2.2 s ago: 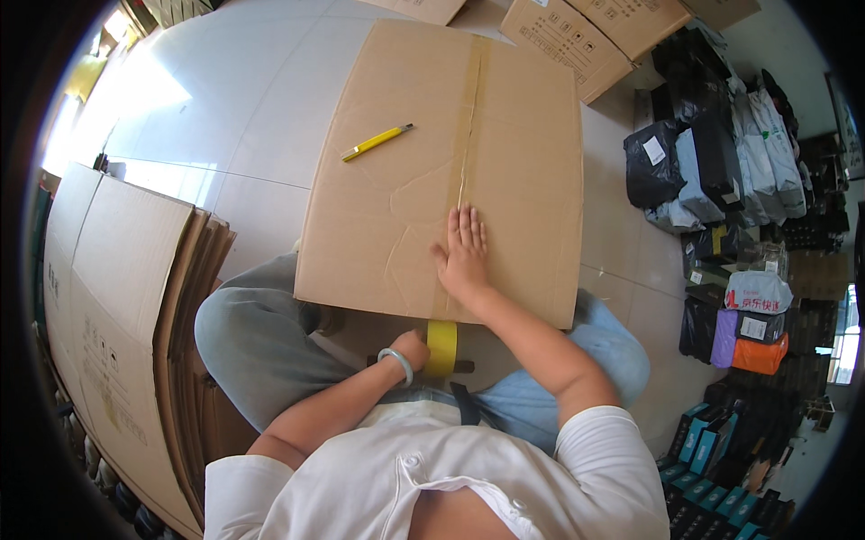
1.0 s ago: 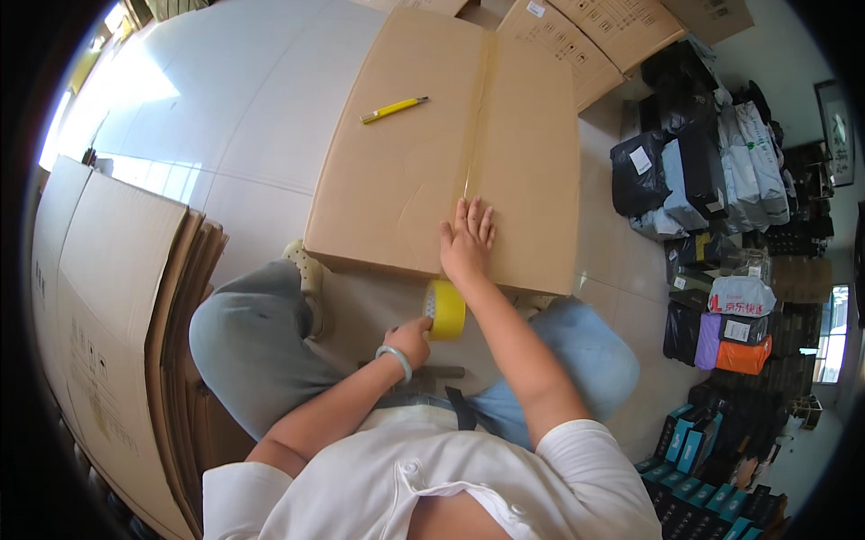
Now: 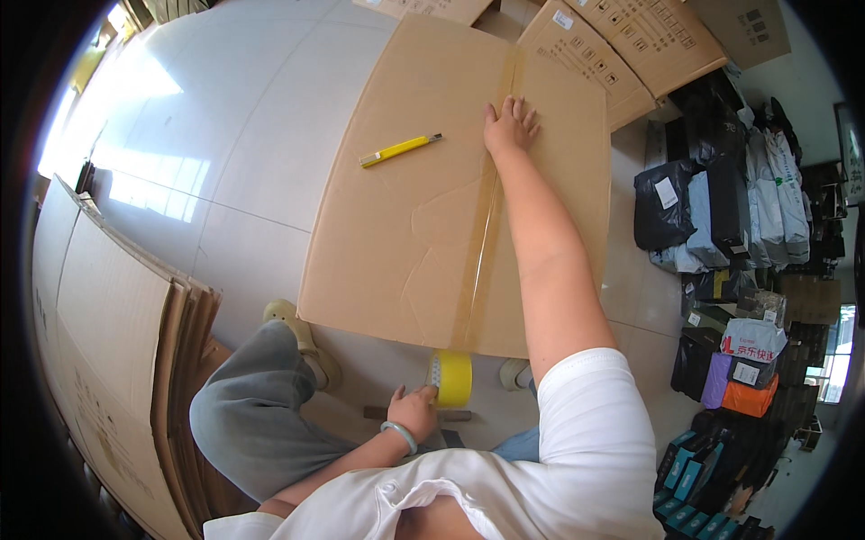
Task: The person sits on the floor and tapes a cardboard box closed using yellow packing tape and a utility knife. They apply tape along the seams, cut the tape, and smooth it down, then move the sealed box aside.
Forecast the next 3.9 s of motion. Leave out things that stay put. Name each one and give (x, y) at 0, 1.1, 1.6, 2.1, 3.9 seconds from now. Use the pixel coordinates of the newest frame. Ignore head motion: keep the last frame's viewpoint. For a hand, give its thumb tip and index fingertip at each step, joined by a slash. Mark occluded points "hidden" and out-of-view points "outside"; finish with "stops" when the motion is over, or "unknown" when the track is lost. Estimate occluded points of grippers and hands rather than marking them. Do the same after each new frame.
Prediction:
large taped cardboard box: (462, 189) (456, 240) (457, 281) (457, 247) (446, 234)
yellow packing tape roll: (451, 378) (455, 418) (452, 414) (439, 377) (425, 393)
left hand: (427, 405)/(435, 397) (438, 430)/(438, 422) (438, 424)/(451, 419) (449, 392)/(448, 381) (435, 396)/(433, 390)
right hand: (488, 106)/(512, 97) (474, 182)/(491, 160) (458, 384)/(468, 350) (440, 324)/(458, 291) (446, 359)/(426, 346)

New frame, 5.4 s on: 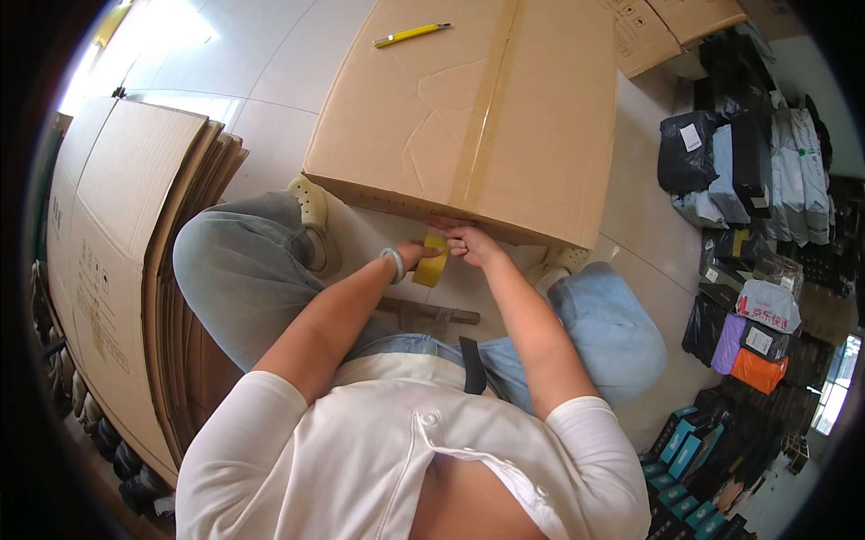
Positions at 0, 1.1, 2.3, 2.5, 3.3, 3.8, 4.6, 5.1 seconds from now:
large taped cardboard box: (470, 111) (470, 111) (470, 111) (470, 111) (470, 111) (470, 111) (476, 94) (487, 92)
yellow packing tape roll: (431, 262) (434, 263) (428, 260) (427, 259) (427, 261) (414, 274) (393, 290) (410, 269)
yellow utility knife: (411, 35) (416, 37) (459, 232) (462, 231) (469, 237) (435, 238) (404, 210) (476, 192)
left hand: (442, 251)/(437, 250) (444, 241)/(445, 237) (443, 233)/(443, 232) (444, 232)/(443, 231) (446, 236)/(442, 236) (430, 262)/(425, 255) (421, 280)/(416, 276) (434, 250)/(431, 244)
right hand: (447, 233)/(436, 221) (399, 51)/(419, 35) (473, 242)/(469, 232) (476, 242)/(471, 234) (485, 248)/(480, 240) (447, 244)/(445, 233) (422, 213)/(412, 204) (476, 203)/(481, 205)

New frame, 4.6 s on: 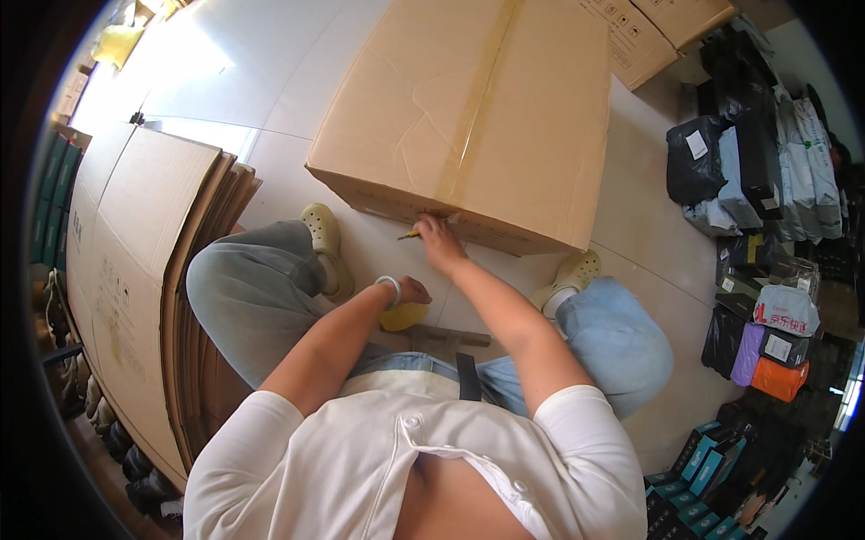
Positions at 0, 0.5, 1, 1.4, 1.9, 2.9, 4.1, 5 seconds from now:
yellow packing tape roll: (403, 312) (416, 294) (415, 350) (437, 343) (446, 350) (429, 339) (361, 372) (380, 381)
yellow utility knife: (411, 235) (475, 213) (515, 291) (508, 362) (508, 337) (491, 310) (437, 343) (446, 332)
left hand: (430, 302)/(426, 299) (438, 272)/(436, 267) (418, 307)/(433, 296) (440, 318)/(448, 301) (453, 335)/(459, 314) (431, 332)/(373, 253) (391, 372)/(313, 314) (373, 366)/(297, 287)
right hand: (428, 237)/(419, 229) (476, 225)/(482, 227) (512, 306)/(502, 263) (490, 346)/(492, 337) (479, 329)/(492, 311) (465, 309)/(479, 284) (404, 359)/(413, 348) (409, 357)/(456, 261)

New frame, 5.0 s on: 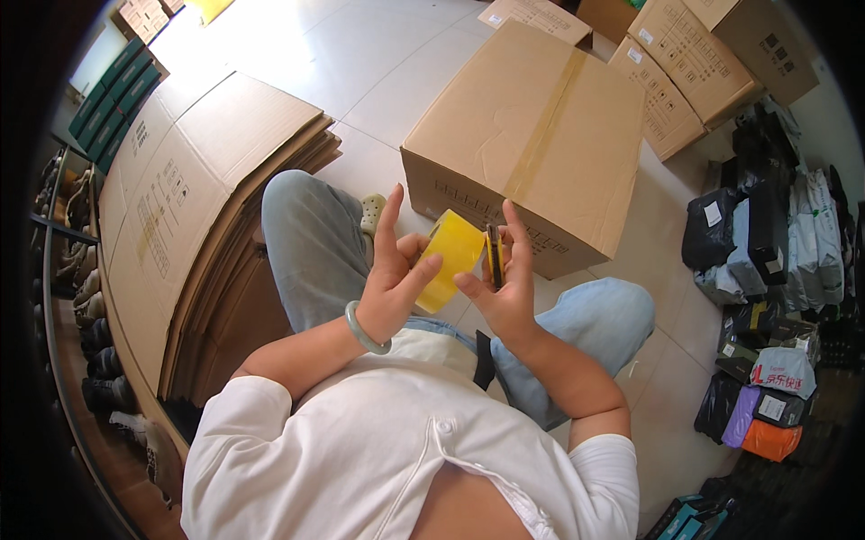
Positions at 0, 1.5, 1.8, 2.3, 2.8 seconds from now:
yellow packing tape roll: (446, 261) (162, 460) (191, 492) stops
yellow utility knife: (495, 256) (468, 257) (459, 261) (405, 287) hidden
left hand: (436, 263)/(397, 189) (164, 452)/(143, 449) (184, 456)/(162, 454) (398, 279)/(406, 277) (157, 481)/(159, 484)
right hand: (462, 271)/(512, 206) (470, 247)/(459, 226) (464, 248)/(451, 230) (417, 301)/(417, 258) (442, 287)/(434, 264)

